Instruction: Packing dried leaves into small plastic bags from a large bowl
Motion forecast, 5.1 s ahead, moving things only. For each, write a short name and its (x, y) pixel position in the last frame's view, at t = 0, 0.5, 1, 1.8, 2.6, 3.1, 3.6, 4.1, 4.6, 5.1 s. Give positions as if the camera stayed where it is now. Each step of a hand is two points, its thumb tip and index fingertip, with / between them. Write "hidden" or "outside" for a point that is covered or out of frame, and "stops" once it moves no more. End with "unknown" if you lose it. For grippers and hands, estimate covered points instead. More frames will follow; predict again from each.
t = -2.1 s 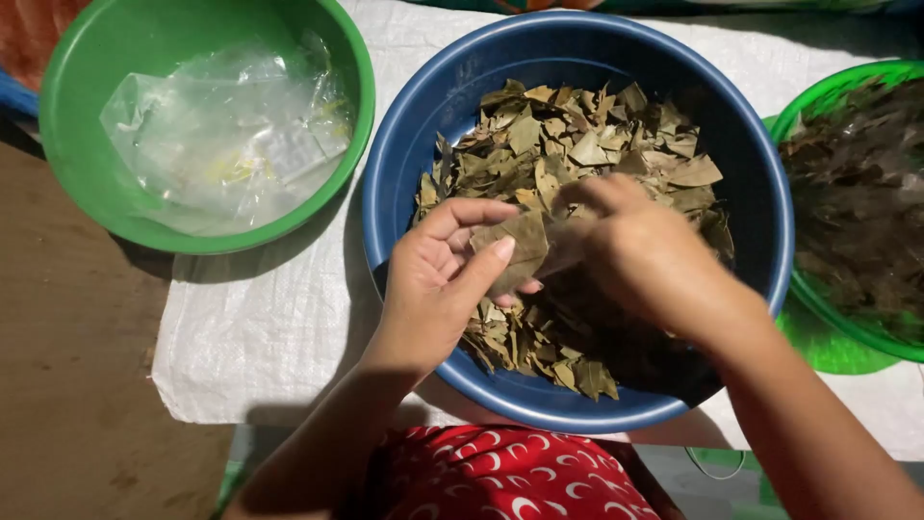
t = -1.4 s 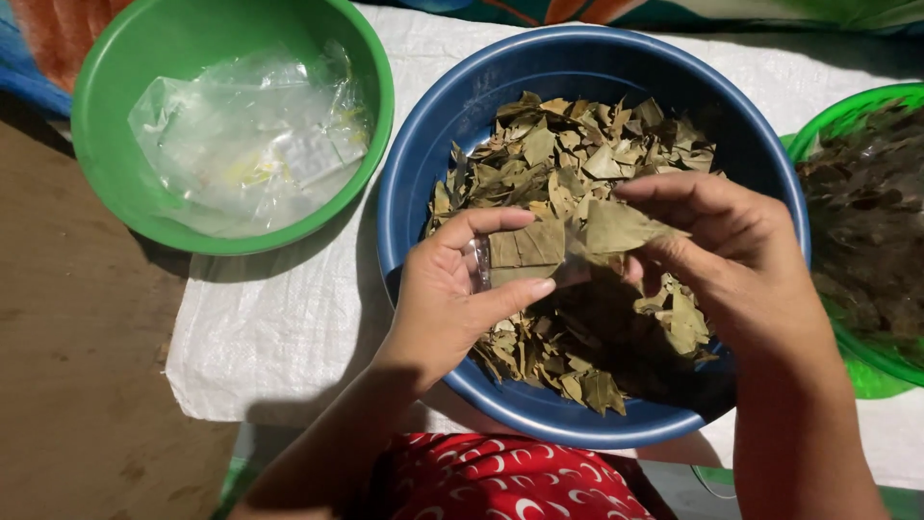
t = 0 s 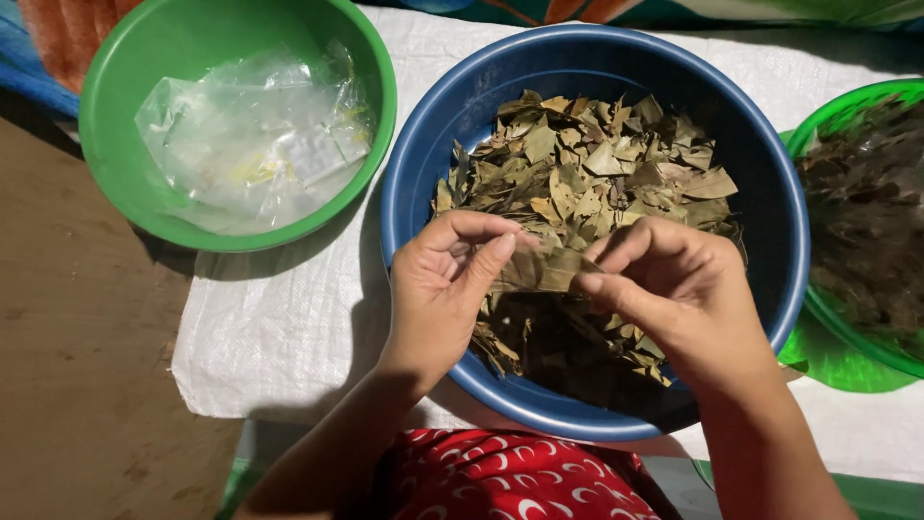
small clear plastic bag of dried leaves: (531, 269) (533, 271) (529, 287) (542, 275) (568, 281) (550, 259) (551, 256) (539, 263) (550, 268) (542, 258)
large dried leaf piece: (567, 269) (574, 276) (586, 287) (569, 273) hidden hidden hidden hidden hidden hidden
small dark green leaf piece: hidden hidden hidden hidden hidden hidden (685, 294) (603, 233) (603, 241) (642, 222)
left hand: (509, 248)/(515, 230) (519, 259)/(515, 211) (538, 279)/(537, 224) (553, 292)/(547, 210) (562, 296)/(518, 175) (537, 279)/(517, 187) (536, 277)/(532, 222) (537, 280)/(531, 234) (543, 288)/(542, 238) (534, 273)/(540, 232)
right hand: (590, 288)/(608, 284) (598, 289)/(606, 276) (619, 278)/(612, 266) (594, 277)/(592, 271) (601, 279)/(591, 275) (684, 324)/(670, 304) (712, 311)/(708, 308) (625, 244)/(632, 217) (623, 241)/(634, 219) (638, 237)/(641, 236)

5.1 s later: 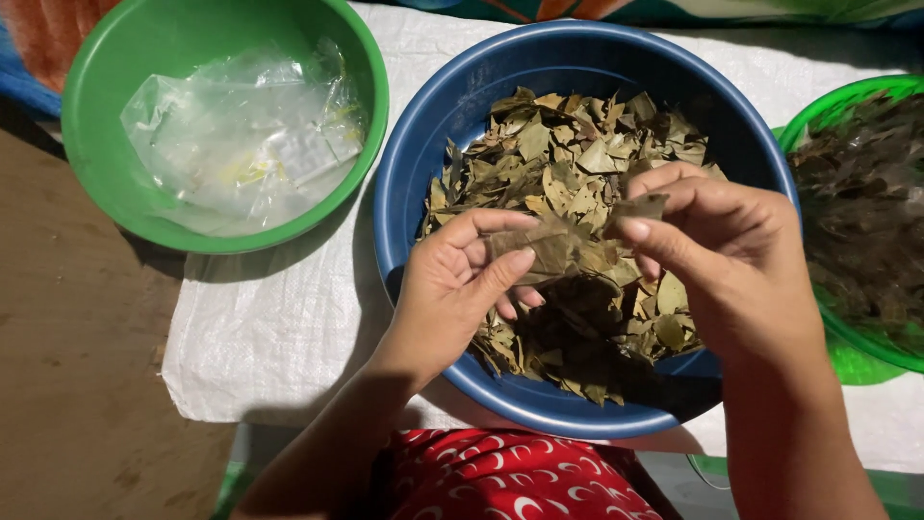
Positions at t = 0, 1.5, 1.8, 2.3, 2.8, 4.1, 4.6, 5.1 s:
small clear plastic bag of dried leaves: (536, 251) (539, 266) (538, 269) (547, 268) (543, 280) (553, 290) (567, 276) (573, 289)
small dark green leaf piece: (635, 214) (579, 251) (569, 255) hidden hidden hidden hidden hidden
left hand: (528, 267)/(534, 225) (540, 283)/(544, 235) (549, 293)/(538, 208) (559, 298)/(517, 178) (577, 308)/(528, 177) (556, 287)/(558, 280) (544, 293)/(566, 216) (547, 289)/(568, 255)
right hand: (632, 230)/(635, 228) (599, 267)/(588, 246) (590, 273)/(574, 257) (590, 270)/(581, 257) (555, 281)/(602, 282) (564, 307)/(584, 300) (598, 279)/(607, 274) (604, 296)/(586, 279)

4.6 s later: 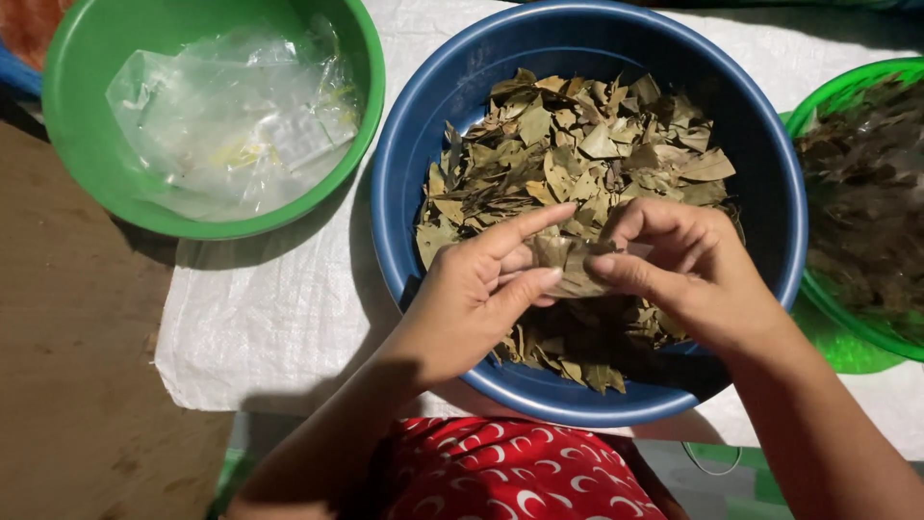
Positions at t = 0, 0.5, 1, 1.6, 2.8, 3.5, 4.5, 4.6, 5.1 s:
small clear plastic bag of dried leaves: (572, 266) (578, 279) (586, 280) (532, 257) (539, 259) (541, 262) (540, 269) stops
thin dried leaf piece: hidden hidden hidden hidden (649, 239) (594, 233) (572, 249) (564, 249) hidden
left hand: (548, 284)/(571, 204) (550, 280)/(573, 245) (551, 282)/(584, 227) (526, 243)/(529, 235) (529, 249)/(537, 238) (534, 256)/(549, 243) (543, 267)/(561, 238) stops
right hand: (603, 269)/(612, 263) (608, 287)/(590, 269) (580, 283)/(609, 285) (629, 269)/(618, 253) (652, 255)/(667, 236) (613, 240)/(635, 236) (580, 266)/(605, 259) (571, 259)/(590, 251) (597, 285)/(587, 260)

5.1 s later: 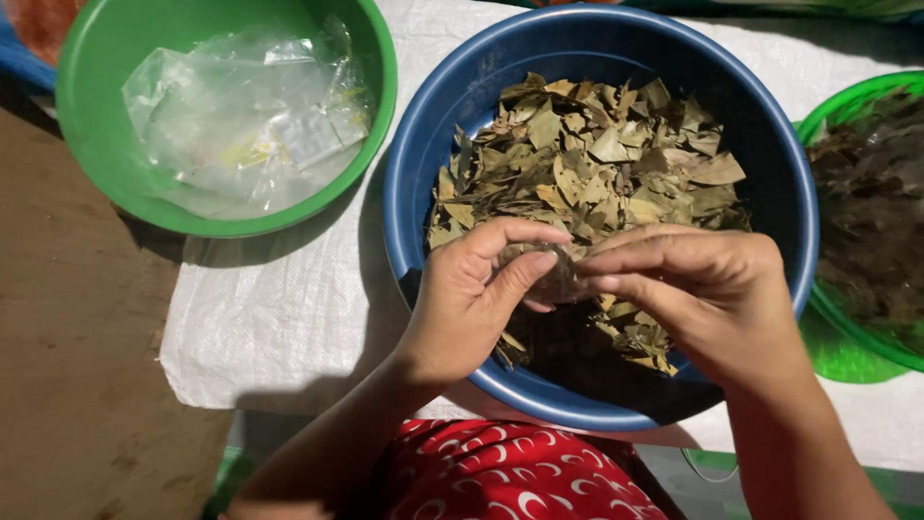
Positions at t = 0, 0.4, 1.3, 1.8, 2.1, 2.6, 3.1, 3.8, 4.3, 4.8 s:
small clear plastic bag of dried leaves: (549, 272) (560, 297) (583, 269) (577, 285) (573, 292) (568, 285) (590, 314) (896, 292) (898, 265) hidden
left hand: (550, 263)/(568, 237) (568, 299)/(587, 273) (595, 302)/(598, 295) (566, 287)/(586, 243) (588, 293)/(609, 225) (580, 298)/(586, 205) (596, 325)/(623, 247) (549, 338)/(542, 334) (522, 318)/(516, 349) (518, 317)/(498, 354)
right hand: (605, 287)/(595, 263) (580, 307)/(577, 226) (575, 284)/(582, 235) (586, 283)/(575, 253) (584, 280)/(622, 286) (618, 344)/(604, 252) (604, 332)/(595, 315) (905, 339)/(915, 326) (885, 308)/(889, 295) (885, 296)/(887, 264)

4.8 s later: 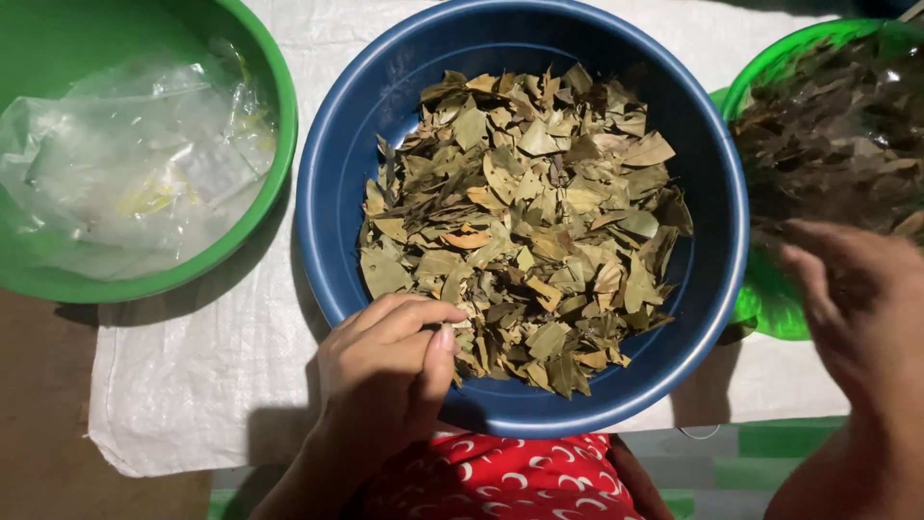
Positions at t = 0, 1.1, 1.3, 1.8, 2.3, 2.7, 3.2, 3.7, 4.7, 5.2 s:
brown dried leaf piece: hidden hidden hidden hidden hidden (523, 217) (533, 291) hidden hidden hidden
left hand: (443, 341)/(428, 383) (447, 337)/(430, 386) (449, 338)/(445, 363) (457, 333)/(456, 333) (454, 328)/(453, 324) (453, 331)/(450, 328) (516, 317)/(512, 318) (157, 146)/(154, 105) (207, 185)/(188, 139) (168, 144)/(141, 142)
right hand: (799, 256)/(797, 225) (556, 294)/(525, 246) (602, 275)/(567, 207) (638, 216)/(624, 202) (483, 187)/(468, 179) (528, 218)/(532, 217) (559, 297)/(561, 283) (590, 324)/(569, 302) (566, 327)/(552, 307) (568, 329)/(552, 310)

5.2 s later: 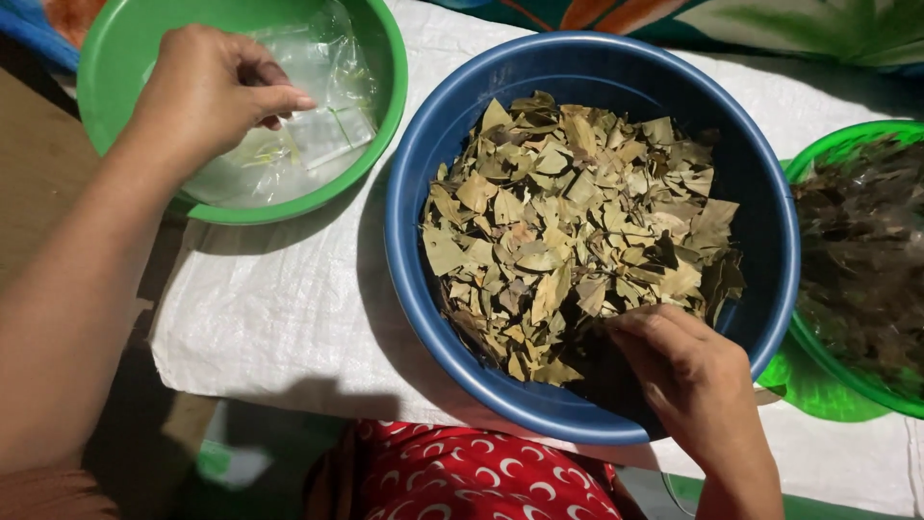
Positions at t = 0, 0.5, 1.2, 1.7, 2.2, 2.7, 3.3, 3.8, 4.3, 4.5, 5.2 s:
brown dried leaf piece: hidden hidden hidden hidden hidden hidden hidden (662, 257) (591, 231) (576, 269) (567, 288)
small empty clear plastic bag: hidden hidden hidden hidden (308, 154) (448, 240) (561, 290) (563, 280) (545, 261) (548, 272) (559, 291)
left hand: (306, 105)/(285, 99) (260, 64)/(259, 95) (323, 170)/(299, 156) (306, 213)/(308, 196) (304, 146)/(291, 133) (423, 226)/(430, 239) (542, 303)/(566, 275) (542, 274)/(540, 270) (537, 264)/(530, 256) (542, 265)/(537, 264) (554, 268)/(558, 273)
right hand: (622, 346)/(610, 325) (619, 348)/(609, 324) (621, 346)/(611, 323) (625, 354)/(612, 327) (623, 350)/(618, 330) (596, 351)/(589, 342) (575, 323)/(574, 304) (676, 273)/(665, 242) (607, 232)/(617, 235) (599, 269)/(582, 261) (566, 319)/(574, 290)

